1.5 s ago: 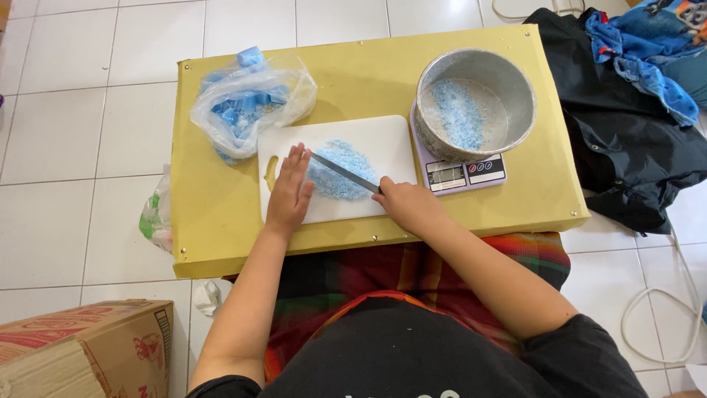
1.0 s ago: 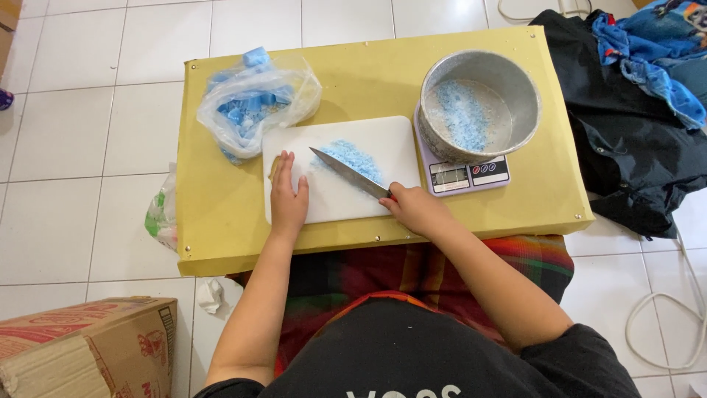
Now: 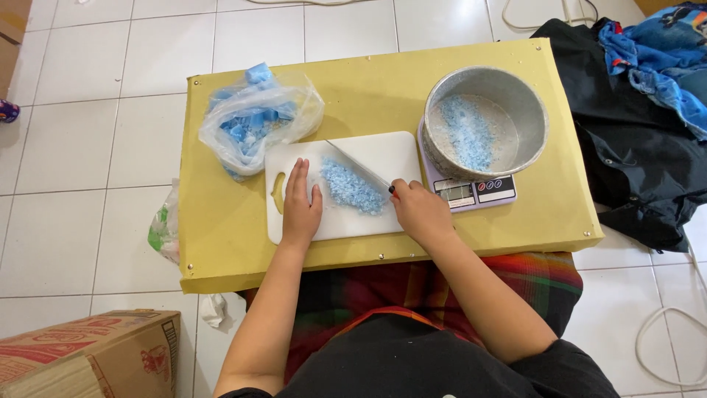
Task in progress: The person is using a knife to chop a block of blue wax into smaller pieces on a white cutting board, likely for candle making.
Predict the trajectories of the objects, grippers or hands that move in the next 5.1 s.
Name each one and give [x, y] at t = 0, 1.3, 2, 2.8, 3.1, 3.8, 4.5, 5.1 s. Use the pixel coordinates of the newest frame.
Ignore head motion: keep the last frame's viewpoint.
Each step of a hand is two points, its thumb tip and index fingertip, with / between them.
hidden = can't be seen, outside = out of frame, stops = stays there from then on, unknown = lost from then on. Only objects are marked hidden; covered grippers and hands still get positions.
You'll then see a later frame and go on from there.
kitchen knife with red and black handle: [370, 174] [361, 200] [366, 187] [367, 181] [369, 184] [368, 181] [367, 180] [361, 185]
left hand: [315, 186]/[308, 160] [332, 194]/[330, 168] [312, 180]/[319, 175] [314, 170]/[315, 174] [318, 170]/[318, 171] [313, 165]/[312, 167] [325, 152]/[328, 149] [319, 157]/[329, 145]
right hand: [399, 200]/[400, 192] [388, 221]/[394, 216] [391, 199]/[403, 197] [390, 186]/[403, 188] [394, 191]/[404, 196] [395, 190]/[399, 194] [385, 199]/[394, 203] [382, 214]/[388, 215]

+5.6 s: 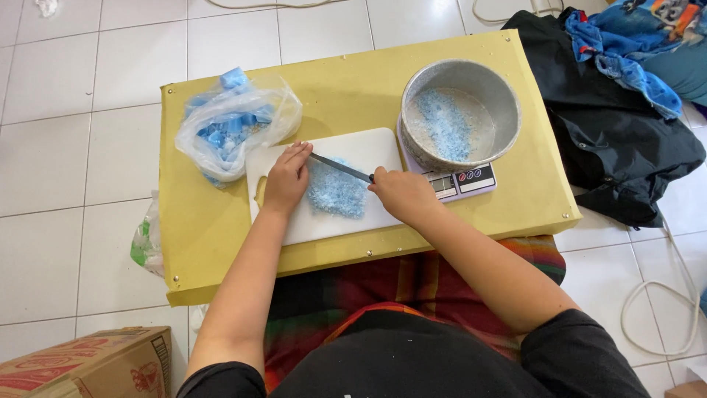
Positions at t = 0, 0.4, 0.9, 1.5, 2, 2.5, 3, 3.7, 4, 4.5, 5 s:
kitchen knife with red and black handle: [356, 174] [353, 177] [350, 183] [348, 200] [340, 194] [342, 205] [335, 195] [341, 203] [371, 161] [362, 173] [348, 190]
left hand: [304, 163]/[313, 146] [304, 159]/[313, 149] [307, 157]/[313, 149] [302, 179]/[304, 173] [289, 181]/[291, 174] [293, 197]/[294, 192] [293, 203]/[291, 185] [272, 199]/[276, 185] [305, 191]/[301, 166] [322, 169]/[317, 156] [307, 180]/[307, 154]
right hand: [376, 187]/[390, 189] [373, 193]/[385, 196] [369, 202]/[379, 203] [370, 218]/[380, 217] [362, 207]/[373, 205] [364, 215]/[375, 213] [363, 209]/[376, 209] [371, 218]/[385, 218] [395, 188]/[405, 185] [388, 202]/[394, 192] [374, 219]/[382, 216]

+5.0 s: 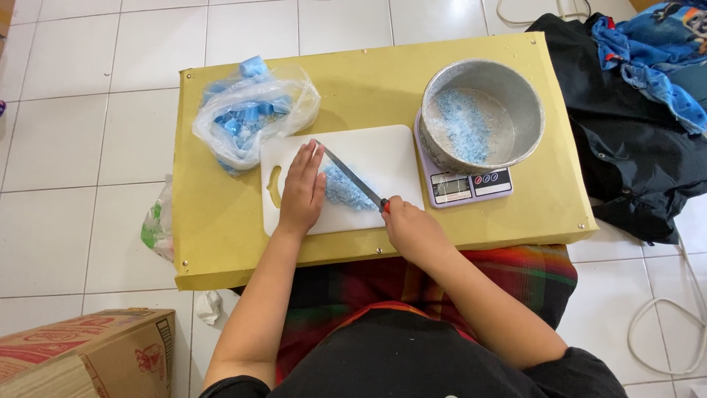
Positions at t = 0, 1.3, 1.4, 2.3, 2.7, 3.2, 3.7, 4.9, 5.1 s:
left hand: [322, 173]/[324, 147] [321, 165]/[325, 148] [322, 166]/[325, 149] [319, 165]/[325, 148] [317, 165]/[324, 149] [309, 165]/[314, 143] [292, 173]/[287, 150] [320, 187]/[329, 163] [319, 186]/[328, 162]

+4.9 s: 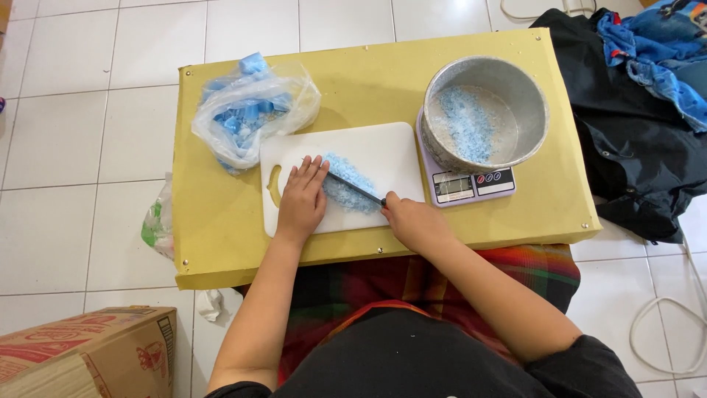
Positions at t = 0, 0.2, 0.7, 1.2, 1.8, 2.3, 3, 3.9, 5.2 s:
kitchen knife with red and black handle: [362, 192] [361, 192] [360, 193] [359, 197] [362, 190] [361, 177] [360, 172] [359, 178] [361, 188]
left hand: [320, 187]/[330, 163] [319, 186]/[329, 162] [312, 187]/[320, 168] [307, 195]/[319, 174] [310, 192]/[319, 171] [307, 181]/[319, 159] [305, 182]/[316, 158] [304, 184]/[316, 157] [303, 187]/[315, 169]
right hand: [387, 212]/[396, 212] [386, 211]/[395, 212] [387, 209]/[396, 210] [389, 213]/[396, 211] [387, 205]/[397, 204] [389, 187]/[394, 187] [388, 183]/[394, 181] [384, 194]/[396, 191] [383, 199]/[395, 198]

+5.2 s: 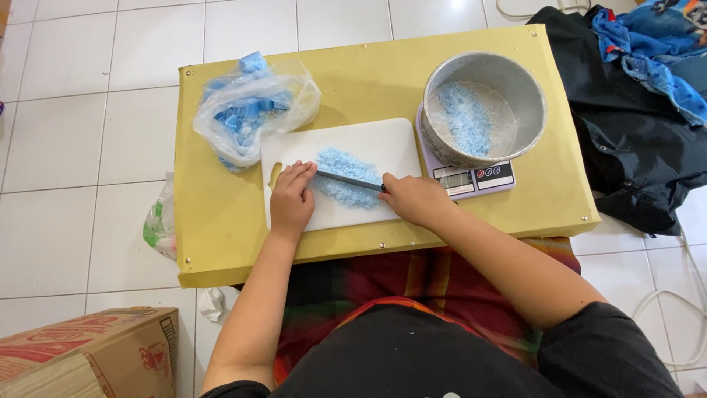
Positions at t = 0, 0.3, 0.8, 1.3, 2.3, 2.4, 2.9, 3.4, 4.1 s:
kitchen knife with red and black handle: [361, 184] [362, 184] [372, 181] [368, 183] [361, 192] [361, 191] [364, 158] [362, 160] [366, 178]
left hand: [304, 184]/[316, 166] [303, 186]/[315, 167] [311, 189]/[327, 166] [310, 189]/[326, 166] [304, 185]/[316, 171] [304, 187]/[317, 170] [300, 186]/[295, 149] [301, 185]/[299, 154] [321, 187]/[326, 162]
right hand: [384, 194]/[396, 193] [385, 195]/[395, 190] [396, 192]/[406, 188] [390, 195]/[402, 194] [384, 202]/[395, 200] [383, 200]/[395, 199] [398, 179]/[401, 175] [397, 179]/[398, 174] [398, 200]/[400, 192]

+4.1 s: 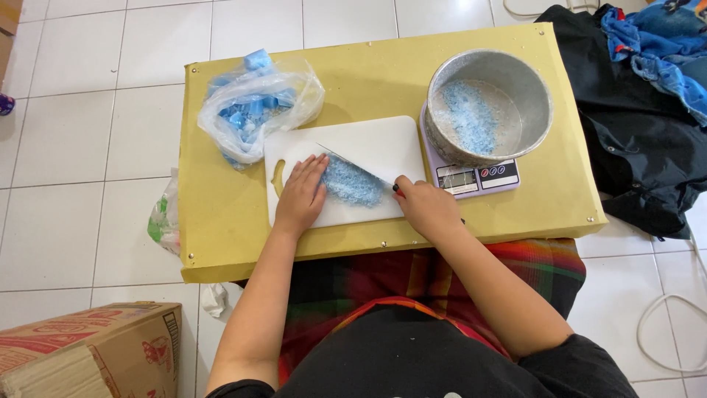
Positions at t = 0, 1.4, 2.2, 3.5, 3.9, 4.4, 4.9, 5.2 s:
kitchen knife with red and black handle: [370, 176] [356, 165] [354, 169] [353, 179] [354, 174] [378, 157] [378, 165] [376, 171]
left hand: [324, 184]/[330, 160] [310, 180]/[310, 152] [303, 184]/[305, 150] [306, 184]/[310, 152] [306, 185]/[309, 151] [310, 185]/[312, 160] [321, 168]/[324, 147] [316, 171]/[324, 152]
right hand: [402, 199]/[404, 191] [386, 176]/[390, 173] [383, 184]/[390, 179] [378, 194]/[386, 194] [380, 188]/[387, 188] [403, 181]/[411, 180] [402, 192]/[411, 191] [400, 203]/[406, 196]

